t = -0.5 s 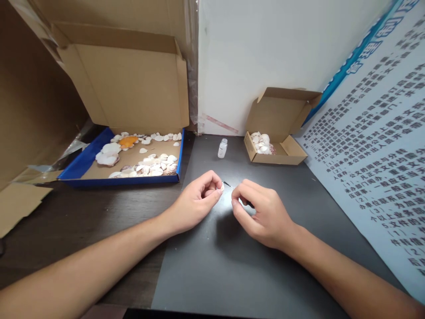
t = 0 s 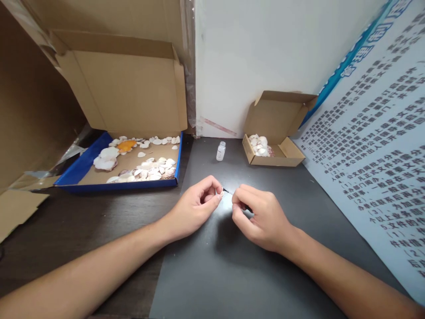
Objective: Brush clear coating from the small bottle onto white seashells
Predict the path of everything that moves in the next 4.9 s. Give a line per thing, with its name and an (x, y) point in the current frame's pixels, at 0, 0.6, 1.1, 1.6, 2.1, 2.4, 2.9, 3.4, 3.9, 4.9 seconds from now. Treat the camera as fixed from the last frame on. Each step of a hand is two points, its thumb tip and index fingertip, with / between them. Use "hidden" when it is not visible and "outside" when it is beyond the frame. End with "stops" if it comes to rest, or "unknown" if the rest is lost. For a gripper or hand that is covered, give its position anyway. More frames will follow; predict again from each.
small white seashell: (220, 193) (221, 191) (221, 191) (218, 188) (216, 191) (213, 185) (213, 189) (214, 189) (216, 192) (216, 195)
small black cap brush: (232, 196) (234, 195) (232, 199) (232, 196) (229, 198) (224, 193) (226, 195) (226, 198) (228, 199) (227, 202)
left hand: (223, 194)/(219, 199) (223, 194)/(219, 199) (223, 193)/(219, 198) (220, 191)/(215, 193) (218, 195)/(214, 194) (213, 188)/(210, 188) (214, 192)/(211, 191) (214, 192)/(213, 193) (217, 195)/(213, 196) (219, 197)/(212, 197)
right hand: (237, 208)/(241, 215) (238, 207)/(242, 214) (237, 212)/(242, 219) (237, 208)/(240, 215) (232, 210)/(235, 218) (225, 202)/(230, 210) (228, 206)/(233, 214) (229, 209)/(232, 216) (233, 213)/(237, 220) (232, 214)/(237, 221)

